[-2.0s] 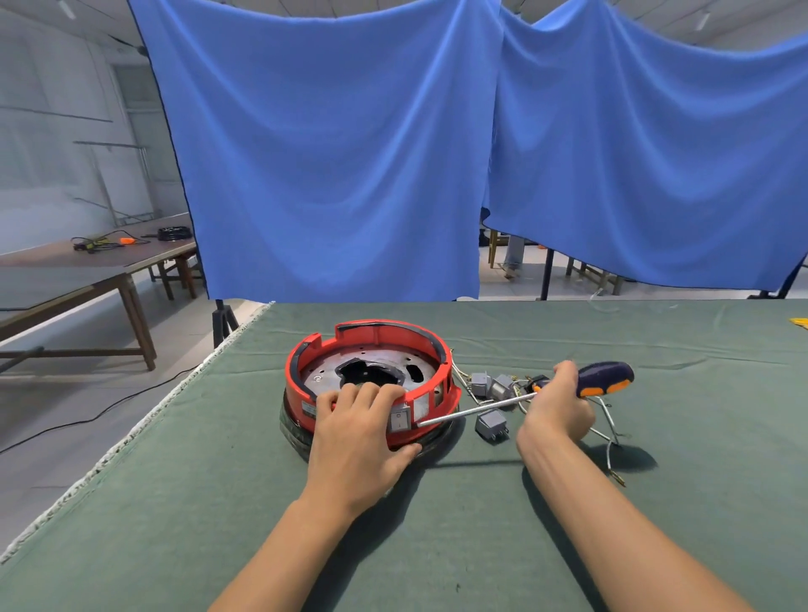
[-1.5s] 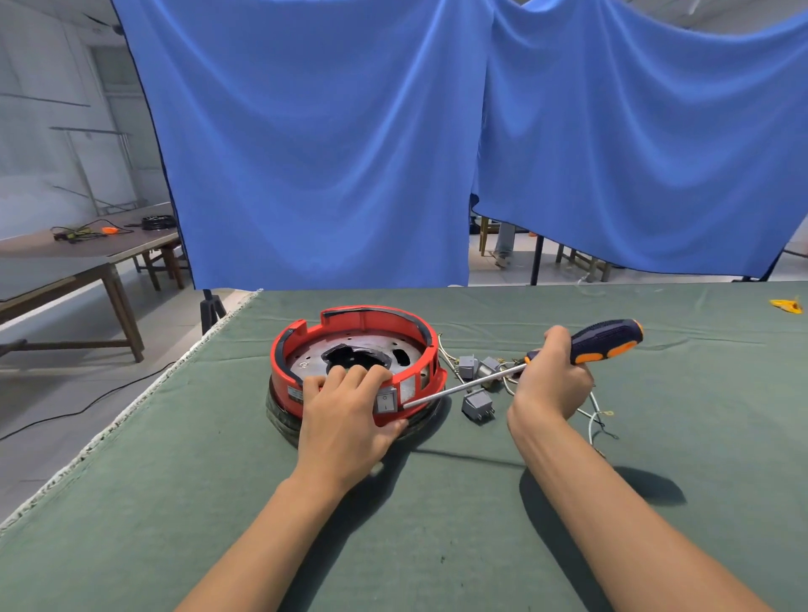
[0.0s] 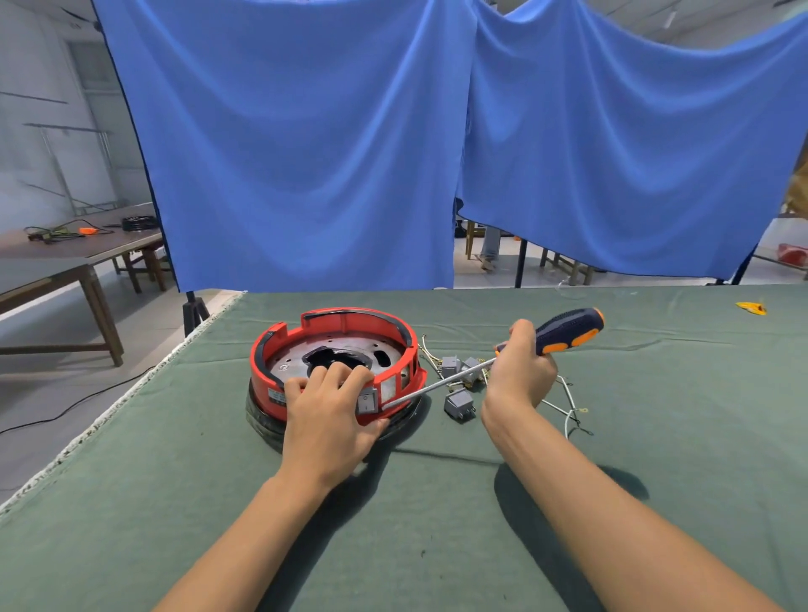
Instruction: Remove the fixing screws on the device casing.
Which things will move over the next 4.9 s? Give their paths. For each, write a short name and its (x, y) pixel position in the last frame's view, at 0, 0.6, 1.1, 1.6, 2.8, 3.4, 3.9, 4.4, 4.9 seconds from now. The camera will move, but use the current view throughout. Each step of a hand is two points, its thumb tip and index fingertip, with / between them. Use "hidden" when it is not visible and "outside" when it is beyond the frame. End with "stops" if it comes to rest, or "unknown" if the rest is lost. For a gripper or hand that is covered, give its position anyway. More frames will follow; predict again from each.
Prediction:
black and orange screwdriver: (508, 356) (498, 338) (476, 366) (480, 359) (531, 333) (442, 267) (399, 253) (327, 248) (346, 255)
left hand: (381, 425)/(366, 384) (381, 424)/(366, 381) (380, 427)/(368, 383) (379, 426)/(368, 387) (390, 416)/(367, 380) (379, 399)/(351, 374) (384, 399)/(346, 383) stops
right hand: (516, 328)/(505, 345) (499, 304)/(492, 327) (485, 340)/(473, 353) (483, 335)/(473, 348) (539, 305)/(533, 326) (431, 229)/(435, 257) (381, 218)/(406, 247) (302, 219)/(321, 233) (322, 229)/(345, 249)

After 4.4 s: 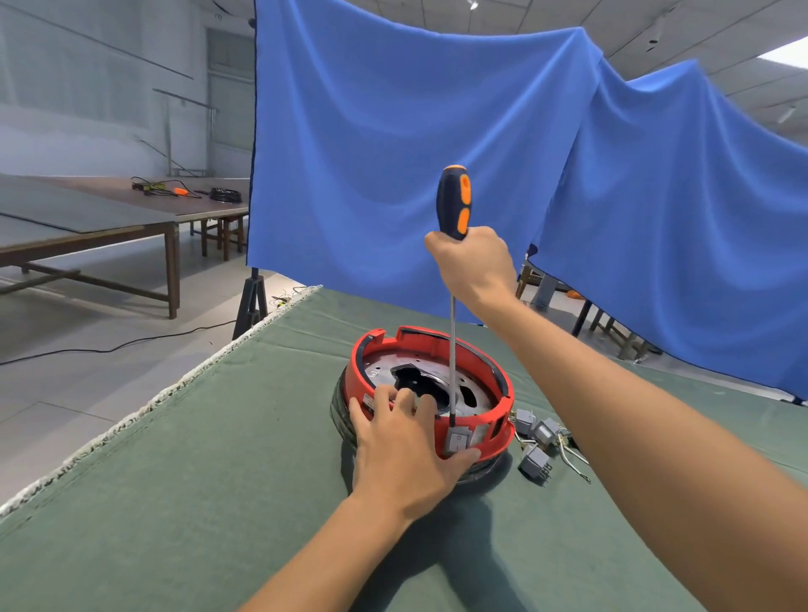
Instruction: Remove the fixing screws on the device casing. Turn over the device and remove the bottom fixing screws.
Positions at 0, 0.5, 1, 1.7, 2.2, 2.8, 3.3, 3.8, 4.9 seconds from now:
round red casing with metal plate: (427, 396) (427, 398) (430, 403) (440, 406) (440, 406) (434, 399) (472, 350) (423, 367) (455, 434)
black and orange screwdriver: (453, 275) (477, 288) (623, 343) (594, 410) (580, 465) (585, 444) (647, 428) (621, 361) (537, 363)
gray square switch module: (457, 439) (457, 439) (462, 441) (459, 405) hidden hidden (584, 455) stops
left hand: (478, 444)/(431, 414) (477, 442)/(431, 410) (466, 467)/(439, 441) (476, 418)/(463, 409) (491, 445)/(484, 403) (443, 430)/(424, 418) (426, 331)/(420, 365) (340, 348)/(359, 370) (377, 373)/(407, 393)
right hand: (436, 242)/(454, 261) (464, 258)/(475, 281) (628, 300)/(609, 326) (565, 356)/(572, 367) (492, 421)/(513, 434) (560, 443)/(580, 443) (601, 376)/(614, 392) (661, 315)/(639, 346) (534, 350)/(509, 346)

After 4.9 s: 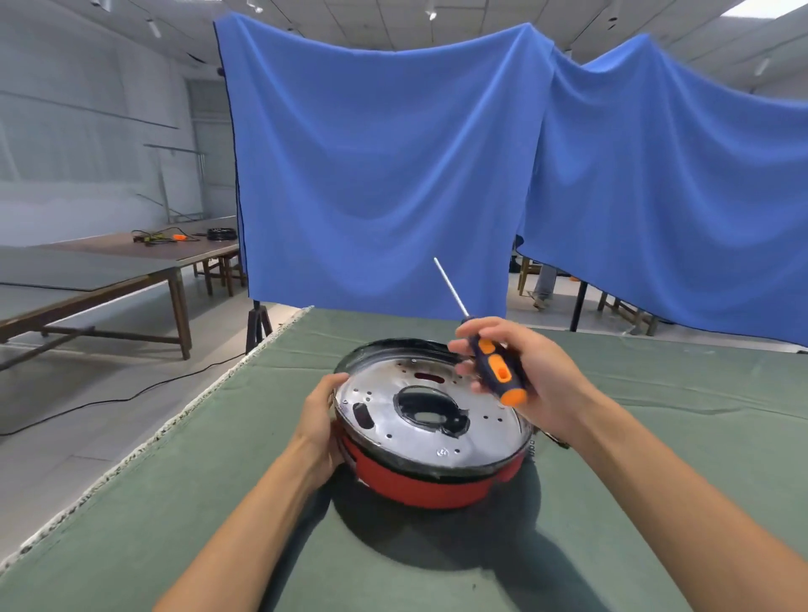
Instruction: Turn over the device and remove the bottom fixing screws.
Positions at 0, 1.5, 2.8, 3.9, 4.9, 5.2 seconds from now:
round red casing with metal plate: (432, 423) (440, 457) (434, 465) (436, 469) (432, 453) (432, 453)
black and orange screwdriver: (482, 346) (449, 280) (454, 276) (446, 296) (426, 290) (420, 285)
left hand: (352, 377)/(383, 391) (358, 396)/(392, 375) (374, 372)/(392, 366) (373, 374)/(391, 367) (419, 337)/(429, 349) (417, 337)/(428, 346)
right hand: (480, 334)/(454, 333) (448, 235)/(460, 269) (450, 236)/(469, 268) (443, 255)/(458, 287) (418, 233)/(442, 251) (396, 198)/(430, 221)

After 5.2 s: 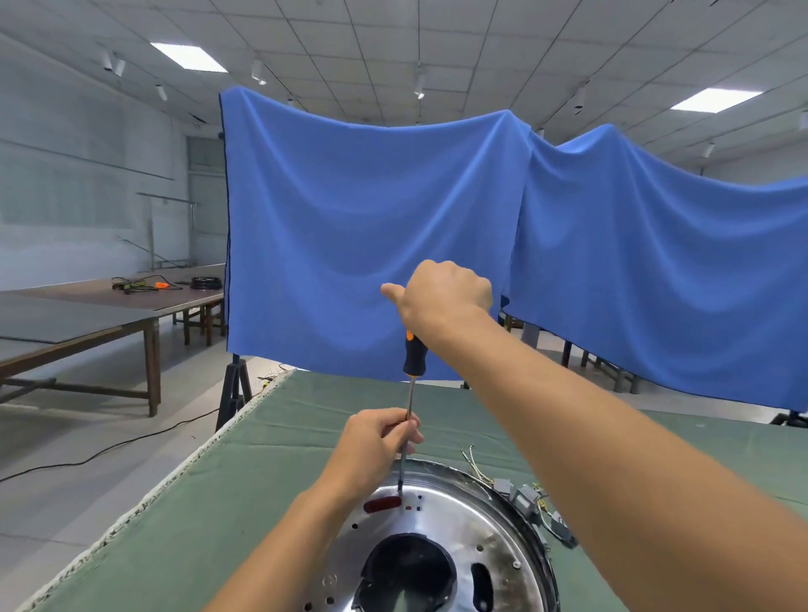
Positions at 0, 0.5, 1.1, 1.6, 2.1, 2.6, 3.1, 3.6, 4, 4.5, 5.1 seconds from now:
round red casing with metal plate: (427, 553) (432, 550) (429, 553) (426, 557) (427, 557) (408, 544) (397, 552) (392, 545) stops
black and orange screwdriver: (414, 367) (405, 366) (412, 369) (410, 372) (407, 374) (421, 371) (417, 370) (426, 373) (427, 378) stops
left hand: (409, 419)/(421, 431) (413, 452)/(415, 461) (383, 474)/(402, 472) (386, 482)/(394, 480) (371, 478)/(394, 475) (368, 452)/(396, 457) (397, 477)/(399, 471) (384, 475)/(396, 468) (387, 475)/(404, 472) (395, 472)/(408, 463) (392, 467)/(409, 462)
right hand: (391, 278)/(426, 303) (391, 308)/(400, 312) (380, 302)/(421, 309) (396, 290)/(417, 299) (399, 302)/(406, 313) (423, 308)/(433, 321) (403, 310)/(413, 309) (411, 299)/(434, 311) (424, 308)/(435, 318) (413, 328)/(419, 327) (415, 317)/(424, 330)

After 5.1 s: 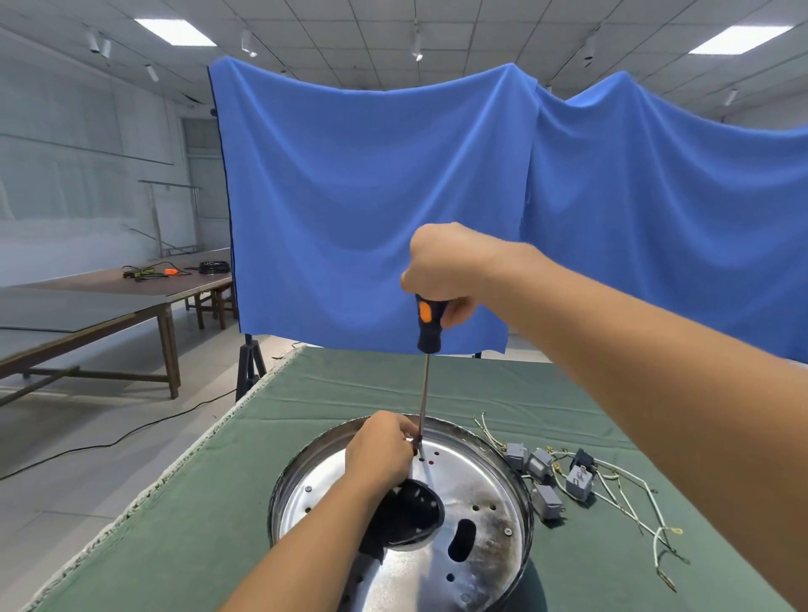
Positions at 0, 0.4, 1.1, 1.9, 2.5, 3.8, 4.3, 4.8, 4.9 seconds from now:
black and orange screwdriver: (429, 347) (419, 351) (430, 351) (450, 346) (505, 311) (548, 395) (546, 401) (540, 398) (526, 404)
left hand: (403, 436)/(420, 430) (393, 438)/(418, 431) (414, 436)/(426, 430) (417, 433)/(423, 432) (412, 420)/(410, 425) (480, 399)/(486, 408) (497, 410)/(501, 430) (461, 404)/(461, 412) (461, 413)/(454, 403)
right hand: (418, 282)/(428, 294) (410, 297)/(403, 286) (425, 300)/(421, 300) (435, 279)/(445, 276) (526, 253)/(536, 252) (515, 427)/(527, 424) (506, 418)/(513, 425) (509, 419)/(515, 427) (501, 428)/(513, 437)

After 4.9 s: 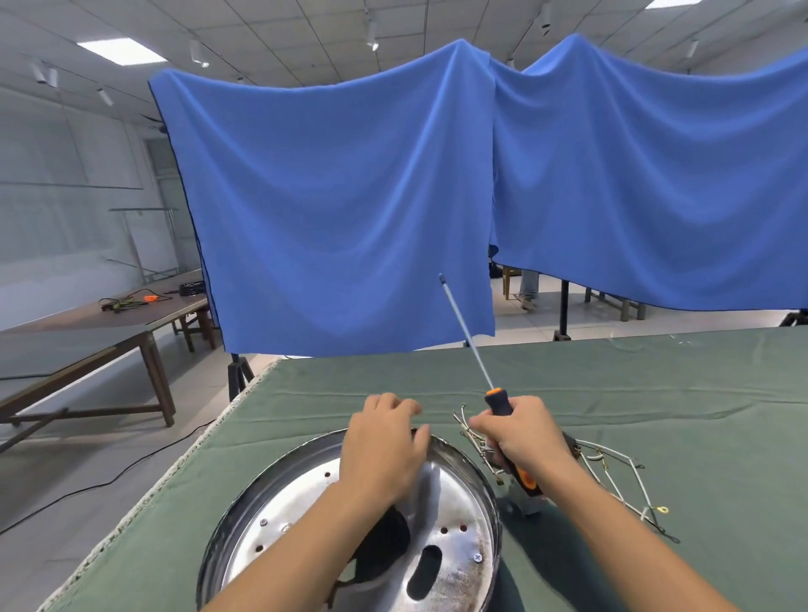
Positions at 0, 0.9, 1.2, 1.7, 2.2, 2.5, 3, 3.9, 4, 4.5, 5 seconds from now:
round red casing with metal plate: (366, 533) (370, 523) (365, 541) (365, 541) (365, 541) (365, 541) (365, 541) (373, 549) (373, 549) (374, 548) (370, 555)
black and orange screwdriver: (495, 395) (453, 390) (463, 395) (438, 371) (480, 357) (491, 362) (500, 377) (478, 391) (479, 390) (479, 390) (458, 386)
left hand: (427, 415)/(421, 404) (406, 431)/(423, 400) (402, 418)/(412, 363) (410, 396)/(402, 419) (440, 488)/(454, 473) (441, 518)/(464, 525) (431, 523)/(474, 534) (430, 519)/(474, 536) (430, 523)/(476, 539) (422, 516)/(469, 528) (487, 529)/(478, 553)
right hand: (473, 424)/(483, 433) (449, 413)/(456, 410) (462, 423)/(468, 429) (510, 351)/(476, 339) (471, 313)/(486, 333) (479, 313)/(490, 329) (484, 329)/(502, 342) (450, 346)/(465, 358) (452, 344)/(465, 354) (453, 349)/(464, 358) (403, 335)/(428, 345)

